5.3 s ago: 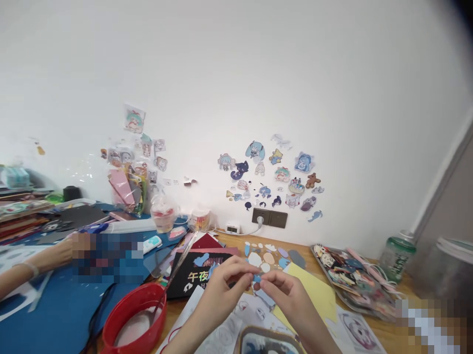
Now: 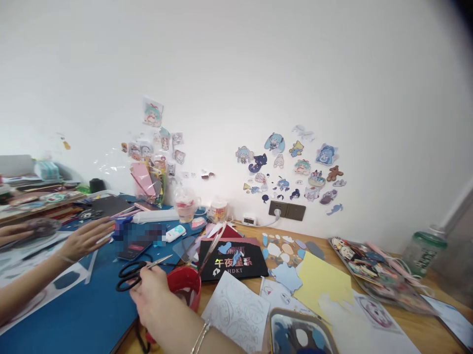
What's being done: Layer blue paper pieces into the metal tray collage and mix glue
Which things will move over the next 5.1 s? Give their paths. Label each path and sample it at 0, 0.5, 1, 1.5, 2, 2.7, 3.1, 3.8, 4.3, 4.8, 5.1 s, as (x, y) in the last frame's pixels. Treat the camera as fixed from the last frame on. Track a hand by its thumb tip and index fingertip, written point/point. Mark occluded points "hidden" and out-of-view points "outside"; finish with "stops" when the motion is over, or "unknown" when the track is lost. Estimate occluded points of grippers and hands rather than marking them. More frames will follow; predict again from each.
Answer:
black-handled scissors: (140, 270) (132, 263) hidden hidden hidden hidden hidden hidden hidden hidden hidden
long blue paper cutout: hidden hidden (286, 301) (293, 282) (285, 259) hidden hidden hidden hidden hidden hidden
pale blue paper template: hidden hidden hidden hidden (303, 259) (318, 252) (318, 252) (316, 252) (316, 246) stops
right hand: (143, 260)/(139, 261) (128, 263)/(128, 253) unknown

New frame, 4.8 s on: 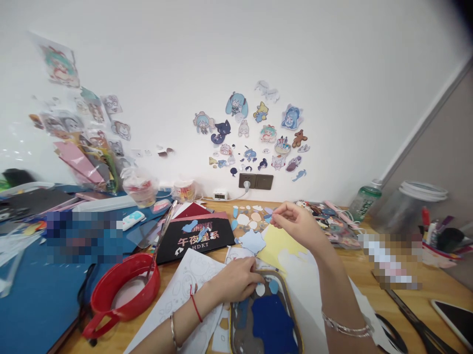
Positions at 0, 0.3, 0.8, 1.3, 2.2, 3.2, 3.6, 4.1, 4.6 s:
pale blue paper template: (269, 211) (269, 211) (269, 211) (260, 239) hidden hidden hidden hidden hidden
small blue paper cutout: hidden hidden hidden (203, 231) (207, 220) (232, 222) (235, 230) (234, 232) (247, 247)
left hand: (255, 283)/(266, 283) (260, 291)/(264, 284) (258, 285)/(259, 282) (228, 239)/(231, 238) (206, 225)/(210, 221) (232, 228)/(232, 225) (234, 233)/(236, 228) (235, 235)/(237, 230) (241, 244)/(241, 245)
right hand: (274, 215)/(275, 217) (273, 217)/(275, 218) (271, 219)/(273, 221) (260, 238)/(264, 242) (255, 231)/(256, 232) (236, 229)/(231, 221) (237, 229)/(231, 223) (237, 234)/(231, 226) (256, 258)/(246, 238)

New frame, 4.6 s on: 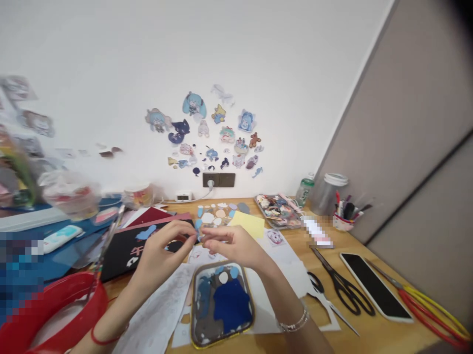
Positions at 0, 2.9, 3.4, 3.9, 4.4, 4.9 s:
small blue paper cutout: (200, 238) hidden (207, 235) (208, 237) (220, 273) (220, 275)
right hand: (208, 246)/(202, 232) (140, 232)/(136, 243) (206, 238)/(207, 255) (210, 242)/(210, 251) (227, 264)/(229, 275) (218, 329)/(224, 334)

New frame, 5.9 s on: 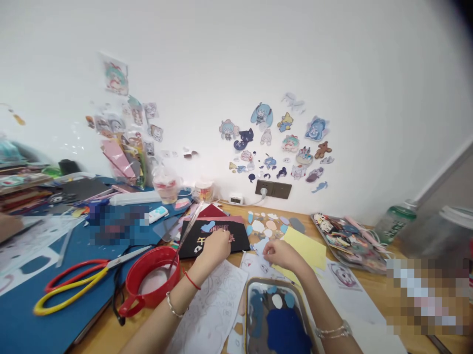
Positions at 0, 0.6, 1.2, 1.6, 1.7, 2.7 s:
thin blue-gray paper piece: hidden hidden (216, 230) (227, 226) (230, 226) (251, 242)
left hand: (225, 241)/(228, 241) (217, 247)/(222, 246) (211, 240)/(218, 240) (223, 232)/(226, 225) (230, 233)/(230, 225) (251, 245)/(253, 251)
right hand: (261, 255)/(265, 258) (261, 254)/(263, 253) (264, 255)/(259, 253) (255, 254)/(251, 248) (251, 250)/(247, 242) (258, 245)/(252, 243)

